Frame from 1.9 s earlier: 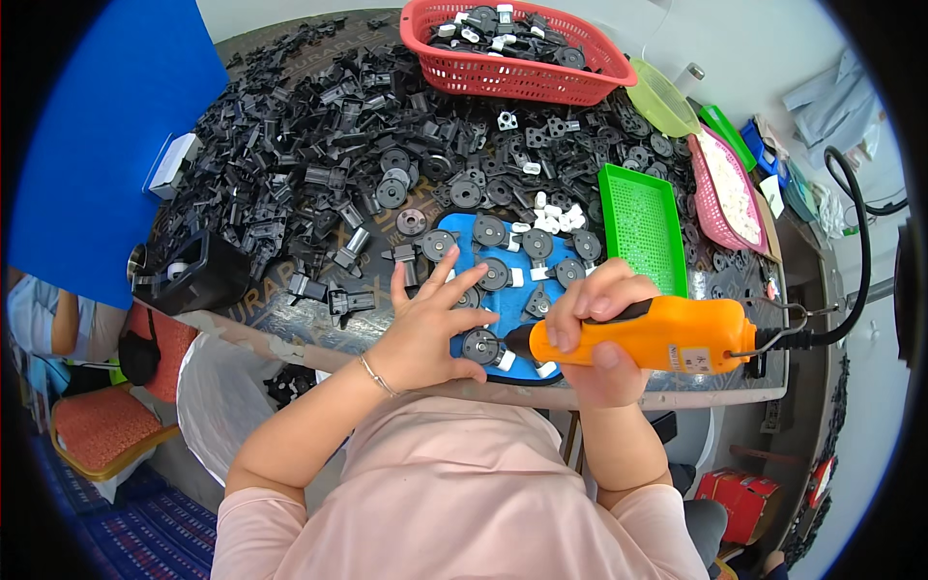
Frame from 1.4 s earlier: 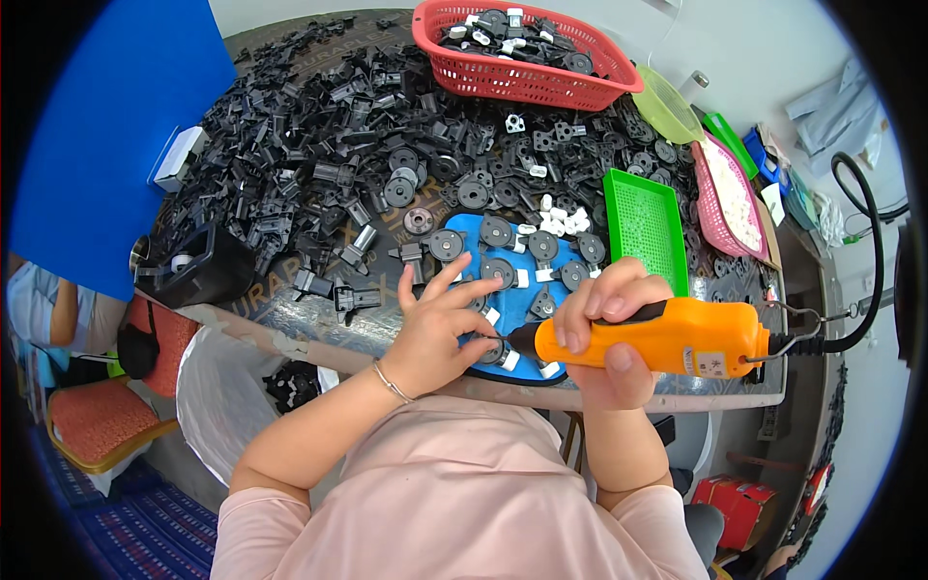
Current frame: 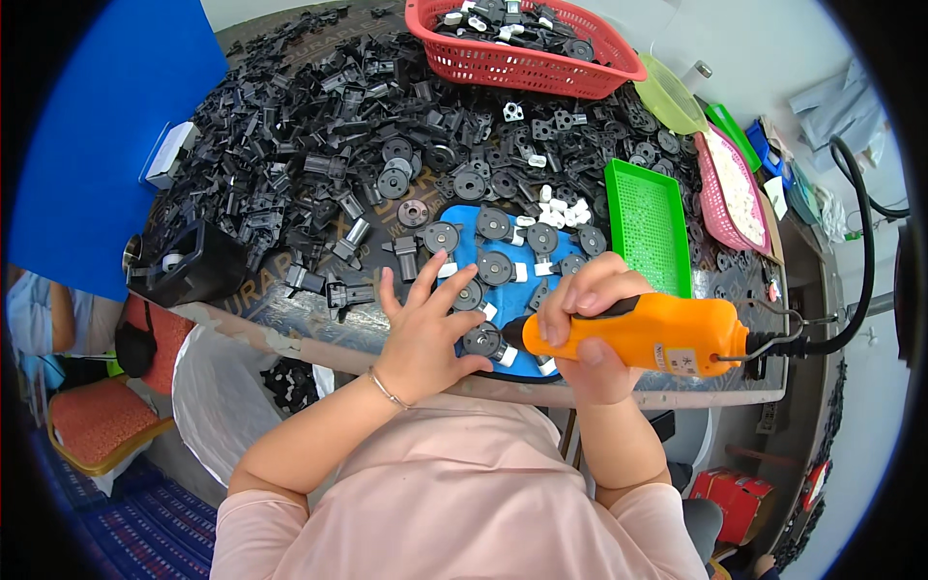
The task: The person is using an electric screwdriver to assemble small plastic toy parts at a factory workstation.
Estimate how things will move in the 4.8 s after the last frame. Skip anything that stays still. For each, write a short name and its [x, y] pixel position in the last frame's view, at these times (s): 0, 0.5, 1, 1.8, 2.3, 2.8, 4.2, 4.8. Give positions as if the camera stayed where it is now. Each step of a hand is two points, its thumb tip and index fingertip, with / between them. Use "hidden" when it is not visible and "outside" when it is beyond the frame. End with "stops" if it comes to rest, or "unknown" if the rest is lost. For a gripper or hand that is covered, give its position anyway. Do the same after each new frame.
orange electric screwdriver: [641, 333] [632, 327] [635, 327] [623, 324] [580, 319] [722, 287] [749, 316] [751, 300]
dark gray plastic disc: [392, 184] [392, 184] [392, 184] [392, 184] [392, 184] [392, 184] [545, 338] [545, 340]
left hand: [484, 369]/[481, 325] [485, 369]/[480, 325] [490, 375]/[486, 329] [488, 375]/[484, 336] [486, 364]/[480, 333] [487, 367]/[477, 318] [544, 361]/[533, 321] [534, 362]/[526, 329]
right hand: [566, 349]/[586, 306] [565, 345]/[580, 300] [562, 343]/[581, 299] [562, 339]/[575, 297] [485, 337]/[504, 316] [731, 299]/[720, 261] [741, 312]/[757, 276] [740, 294]/[755, 261]

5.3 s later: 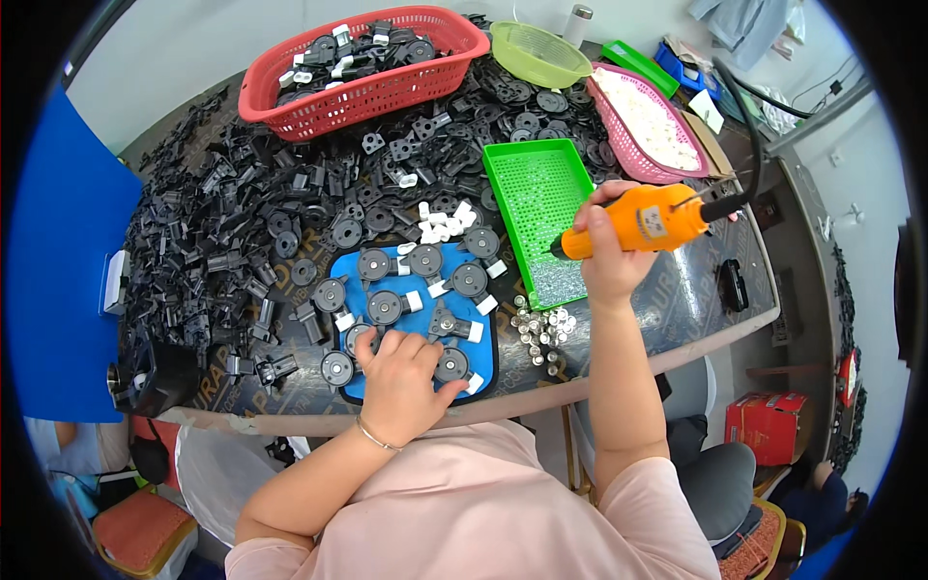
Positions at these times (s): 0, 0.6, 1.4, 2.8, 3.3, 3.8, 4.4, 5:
orange electric screwdriver: [635, 223] [625, 212] [550, 334] [648, 256] [652, 257] [650, 262] [649, 251] [652, 238]
glossy dark plastic disc: [303, 271] [303, 271] [303, 271] [303, 271] [303, 271] [314, 262] [443, 320] [449, 321]
left hand: [461, 386]/[442, 357] [463, 387]/[441, 355] [463, 385]/[445, 358] [320, 283]/[306, 260] [312, 282]/[298, 260] [311, 288]/[320, 250] [460, 339]/[429, 314] [462, 344]/[441, 313]
right hand: [591, 208]/[614, 187] [584, 197]/[603, 184] [467, 363]/[485, 314] [646, 255]/[641, 219] [644, 261]/[639, 225] [643, 265]/[638, 231] [633, 256]/[630, 221] [630, 237]/[633, 207]

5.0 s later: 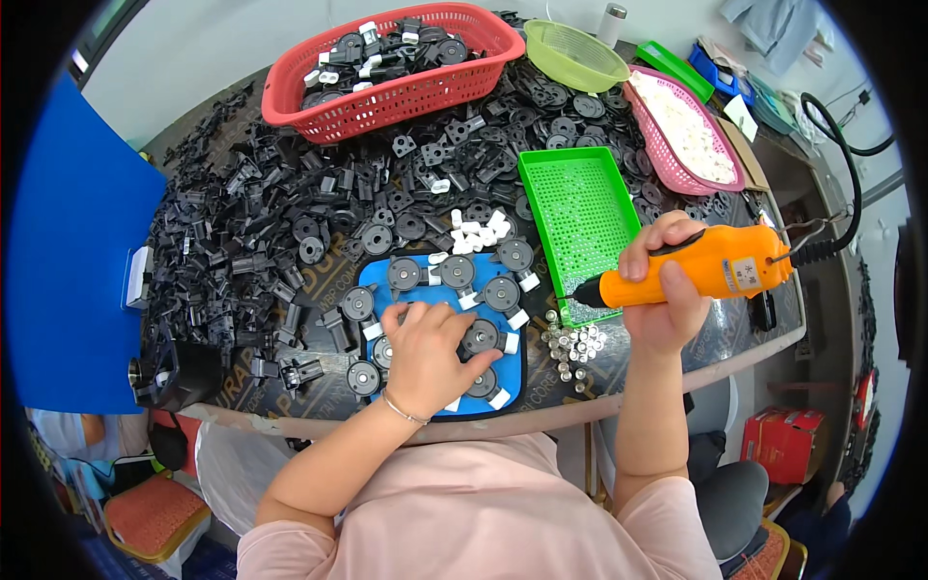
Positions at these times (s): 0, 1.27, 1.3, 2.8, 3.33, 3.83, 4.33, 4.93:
orange electric screwdriver: [692, 268] [662, 220] [661, 221] [572, 278] [695, 243] [683, 237] [680, 237] [653, 311]
left hand: [491, 357]/[471, 325] [490, 358]/[473, 324] [490, 358]/[472, 324] [495, 353]/[478, 323] [490, 360]/[479, 314] [491, 354]/[484, 314] stops
right hand: [669, 267]/[674, 233] [619, 209]/[635, 193] [619, 209]/[634, 193] [524, 318]/[535, 269] [659, 229]/[681, 209] [643, 227]/[662, 209] [643, 226]/[658, 208] [582, 310]/[601, 275]

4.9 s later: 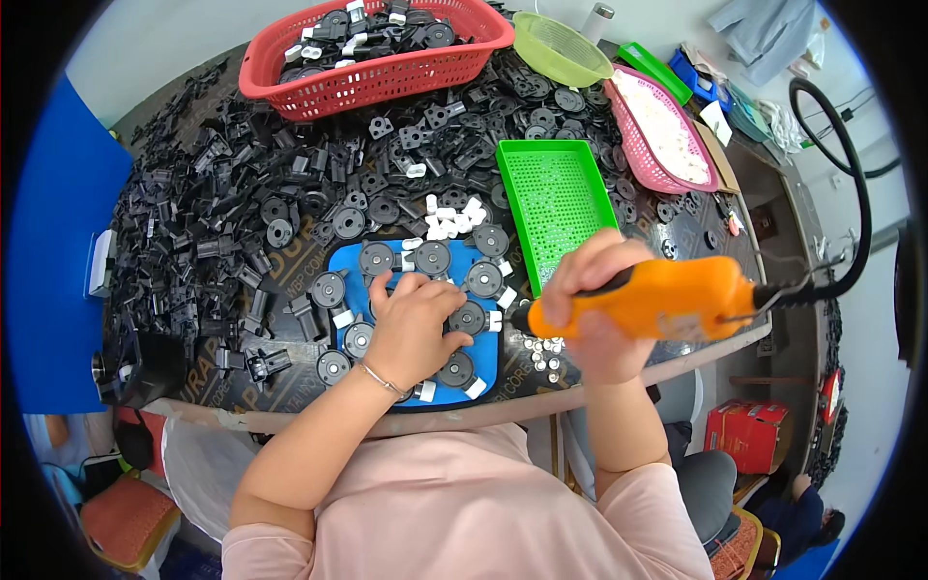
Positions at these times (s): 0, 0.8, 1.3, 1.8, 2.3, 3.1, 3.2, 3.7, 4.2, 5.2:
orange electric screwdriver: [642, 302] [603, 293] [632, 304] [641, 324] [600, 290] [681, 237] [679, 226] [652, 216] [658, 215] [548, 307]
left hand: [464, 342]/[462, 304] [464, 343]/[462, 305] [472, 338]/[475, 319] [470, 333]/[464, 329] [468, 343]/[466, 305] stops
right hand: [572, 299]/[591, 264] [516, 307]/[537, 277] [583, 322]/[591, 274] [589, 342]/[600, 284] [513, 302]/[535, 271] [642, 231]/[652, 207] [641, 217]/[658, 197] [609, 207]/[624, 191] [619, 206]/[632, 190] [464, 341]/[470, 308]

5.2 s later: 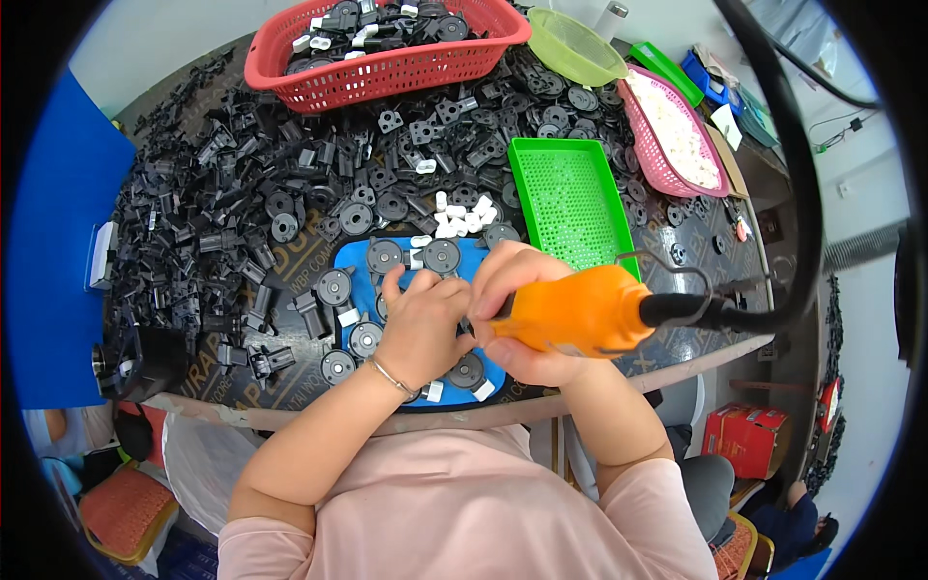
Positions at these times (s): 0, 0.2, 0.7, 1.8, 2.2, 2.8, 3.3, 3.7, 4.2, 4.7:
orange electric screwdriver: [563, 315] [621, 278] [672, 222] [656, 207] [658, 208] [666, 207] [639, 256] [653, 254] [677, 265] [682, 278]
left hand: [477, 337]/[477, 304] [478, 345]/[477, 306] [497, 306]/[498, 266] [497, 309]/[501, 271] [498, 309]/[503, 271] [498, 307]/[503, 269] [500, 309]/[504, 273] [500, 309]/[504, 272] [507, 303]/[503, 291] [495, 293]/[497, 290]
right hand: [476, 347]/[483, 314] [576, 320]/[568, 278] [624, 212]/[656, 186] [615, 190]/[632, 180] [616, 191]/[632, 180] [627, 194]/[641, 180] [568, 257]/[587, 231] [581, 257]/[599, 229] [617, 268]/[629, 235] [610, 282]/[634, 244]

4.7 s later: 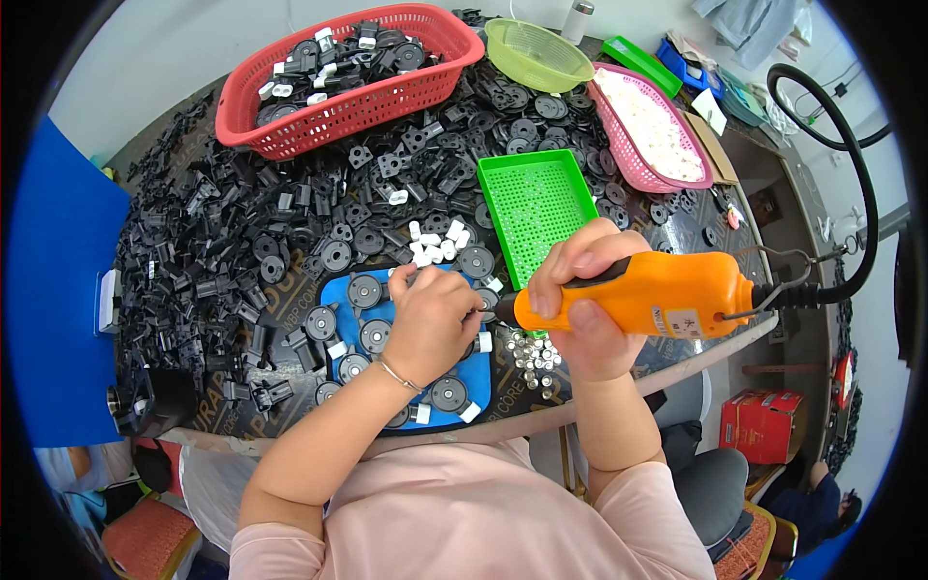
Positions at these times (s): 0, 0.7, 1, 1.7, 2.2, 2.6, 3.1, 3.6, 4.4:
orange electric screwdriver: [635, 296] [597, 269] [583, 266] [636, 223] [627, 216] [652, 227] [566, 267] [558, 262] [685, 291]
left hand: [473, 315]/[474, 312] [478, 327]/[484, 290] [479, 323]/[486, 293] [482, 327]/[476, 293] [476, 329]/[477, 289] [478, 329]/[477, 289] [479, 322]/[477, 292] [480, 321]/[481, 291] [459, 356]/[473, 321]
right hand: [557, 308]/[581, 265] [528, 278]/[547, 250] [514, 275]/[532, 251] [586, 215]/[602, 195] [578, 210]/[597, 194] [596, 219]/[611, 199] [490, 290]/[504, 259] [493, 299]/[503, 264] [678, 295]/[677, 254]

